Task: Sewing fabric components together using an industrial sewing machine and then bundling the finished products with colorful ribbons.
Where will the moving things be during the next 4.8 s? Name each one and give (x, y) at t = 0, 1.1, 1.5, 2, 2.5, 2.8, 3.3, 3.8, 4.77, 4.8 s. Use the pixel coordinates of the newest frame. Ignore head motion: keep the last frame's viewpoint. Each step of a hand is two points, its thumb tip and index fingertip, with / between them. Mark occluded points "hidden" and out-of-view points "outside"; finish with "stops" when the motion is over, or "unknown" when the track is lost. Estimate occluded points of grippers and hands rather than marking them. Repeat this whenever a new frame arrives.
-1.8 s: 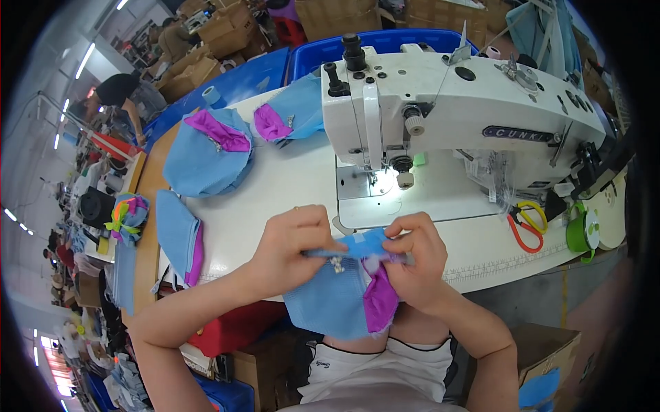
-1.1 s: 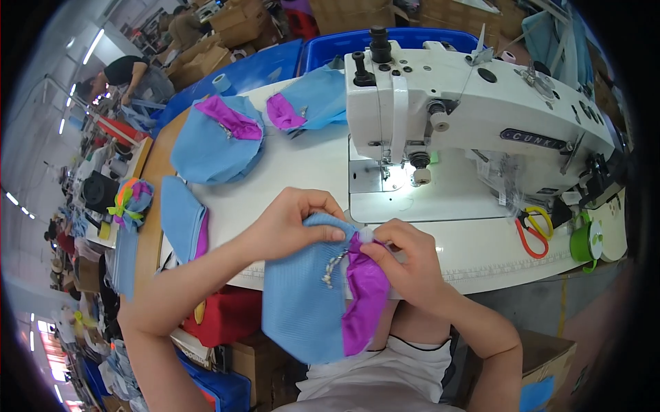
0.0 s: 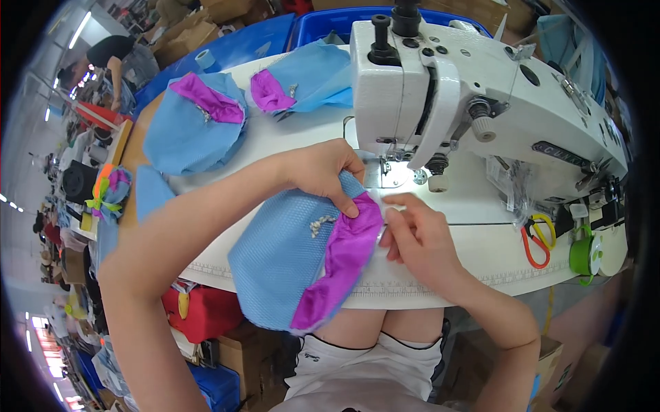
blue mesh pouch with purple lining: (302, 255) (316, 265) (303, 233) (314, 196) (314, 181) (315, 177) (313, 173) (315, 167) (204, 117) (192, 111)
left hand: (354, 219)/(351, 200) (340, 240)/(354, 211) (330, 233)/(356, 210) (341, 198)/(369, 191) (333, 184)/(365, 183) (331, 180)/(366, 178) (327, 175)/(365, 171) (327, 174)/(365, 168) (196, 98)/(196, 101) (177, 92)/(179, 97)
right hand: (387, 221)/(379, 215) (387, 236)/(378, 221) (386, 236)/(378, 222) (399, 215)/(390, 200) (402, 213)/(388, 192) (405, 213)/(392, 188) (406, 213)/(394, 187) (402, 213)/(393, 187) (405, 208)/(397, 197) (405, 208)/(397, 196)

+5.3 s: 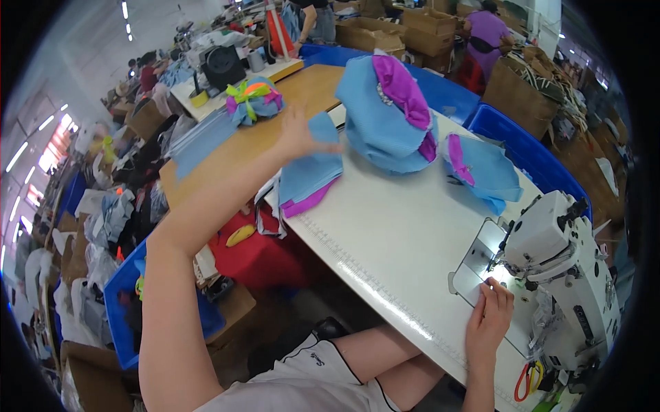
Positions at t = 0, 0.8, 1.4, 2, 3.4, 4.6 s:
blue mesh pouch with purple lining: (309, 172) (371, 256) (387, 281) (414, 279) (439, 249) (425, 236)
left hand: (330, 142)/(301, 105) (348, 262)/(374, 221) (386, 272)/(395, 249) (426, 243)/(431, 228) (474, 259)/(471, 254) (457, 281)/(467, 278)
right hand: (484, 299)/(485, 289) (455, 300)/(396, 279) (421, 323)/(438, 290) (464, 347)/(457, 304) (459, 299)/(471, 297) (460, 299)/(465, 292)

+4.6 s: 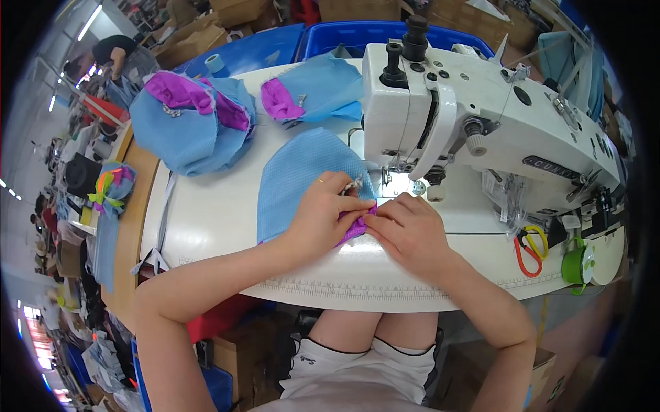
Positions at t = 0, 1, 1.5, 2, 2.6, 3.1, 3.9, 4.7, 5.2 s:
blue mesh pouch with purple lining: (309, 191) (307, 242) (308, 244) (311, 228) (304, 210) (305, 208) (326, 174) (331, 167) (353, 154)
left hand: (361, 216)/(370, 205) (346, 208)/(350, 198) (354, 208)/(342, 197) (362, 192)/(356, 176) (356, 247)/(363, 219) (362, 245)/(367, 212) (371, 219)/(383, 195) (374, 213)/(381, 194) (404, 195)/(403, 185)
right hand: (378, 231)/(375, 222) (384, 234)/(375, 224) (385, 237)/(377, 226) (384, 231)/(378, 223) (388, 232)/(371, 215) (391, 230)/(378, 220) (405, 221)/(391, 205) (409, 218)/(396, 195) (428, 204)/(423, 198)

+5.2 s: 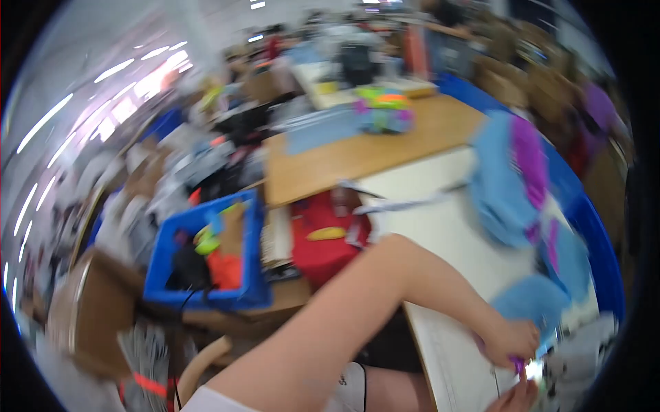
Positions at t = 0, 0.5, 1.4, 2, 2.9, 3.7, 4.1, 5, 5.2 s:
blue mesh pouch with purple lining: (528, 314) (521, 291) (451, 357) (462, 381) (417, 360) (442, 384) (443, 384) (450, 390) (453, 391)
left hand: (514, 368)/(520, 362) (498, 340)/(504, 338) (469, 341)/(497, 325) (513, 360)/(497, 364) (517, 365)/(519, 355) (478, 358)/(485, 359) (479, 369)/(490, 361) (481, 385)/(485, 368) (486, 381)/(489, 373)
right hand: (517, 388)/(520, 382) (510, 365)/(518, 353) (484, 391)/(499, 377) (498, 385)/(511, 372) (329, 342)/(353, 327) (480, 388)/(488, 385) (476, 386)/(485, 384) (492, 382)/(483, 391) (494, 383)/(487, 388)

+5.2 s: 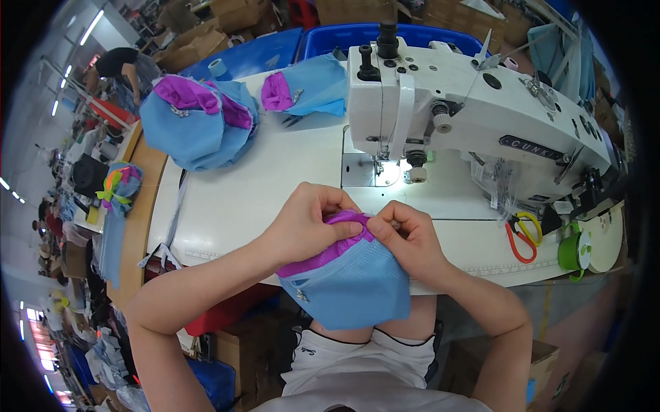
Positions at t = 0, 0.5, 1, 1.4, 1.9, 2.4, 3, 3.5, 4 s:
blue mesh pouch with purple lining: (345, 272) (308, 260) (319, 258) (334, 254) (333, 260) (333, 268) (329, 270) (329, 267) (334, 270)
left hand: (361, 232)/(355, 225) (319, 224)/(330, 218) (363, 193)/(351, 191) (354, 226)/(346, 208) (356, 221)/(342, 197) (364, 229)/(352, 218) (345, 228)/(342, 220) (354, 226)/(356, 223) (363, 236)/(351, 225)
right hand: (369, 225)/(375, 233) (363, 231)/(364, 234) (365, 232)/(371, 231) (379, 207)/(383, 212) (376, 210)/(379, 214) (366, 226)/(361, 215) (364, 235)/(364, 230) (364, 232)/(369, 230) (369, 227)/(382, 233)

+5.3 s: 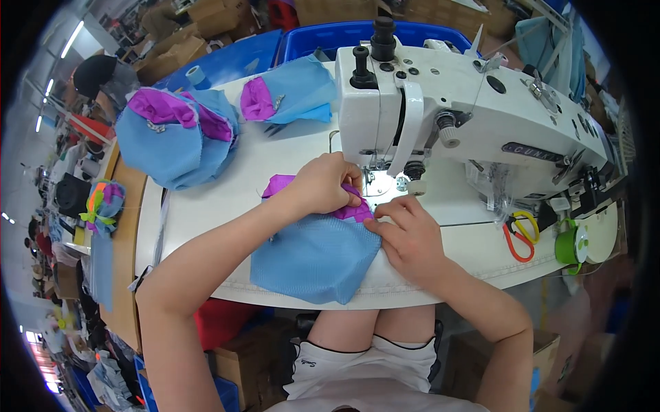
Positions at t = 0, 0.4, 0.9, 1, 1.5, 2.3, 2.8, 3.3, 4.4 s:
blue mesh pouch with purple lining: (315, 244) (315, 243) (317, 242) (312, 242) (309, 247) (315, 216) (310, 208) (308, 197) (297, 202)
left hand: (355, 207)/(355, 196) (356, 201)/(358, 191) (358, 211)/(355, 200) (358, 229)/(358, 216) (352, 243)/(359, 214) (358, 217)/(368, 197) (353, 212)/(363, 193) (347, 204)/(360, 190) (333, 202)/(344, 183)
right hand: (385, 238)/(372, 224) (380, 236)/(370, 224) (386, 236)/(373, 225) (385, 237)/(373, 226) (381, 234)/(375, 225) (391, 223)/(381, 208) (390, 222)/(380, 206) (388, 226)/(380, 209) (378, 224)/(374, 208)

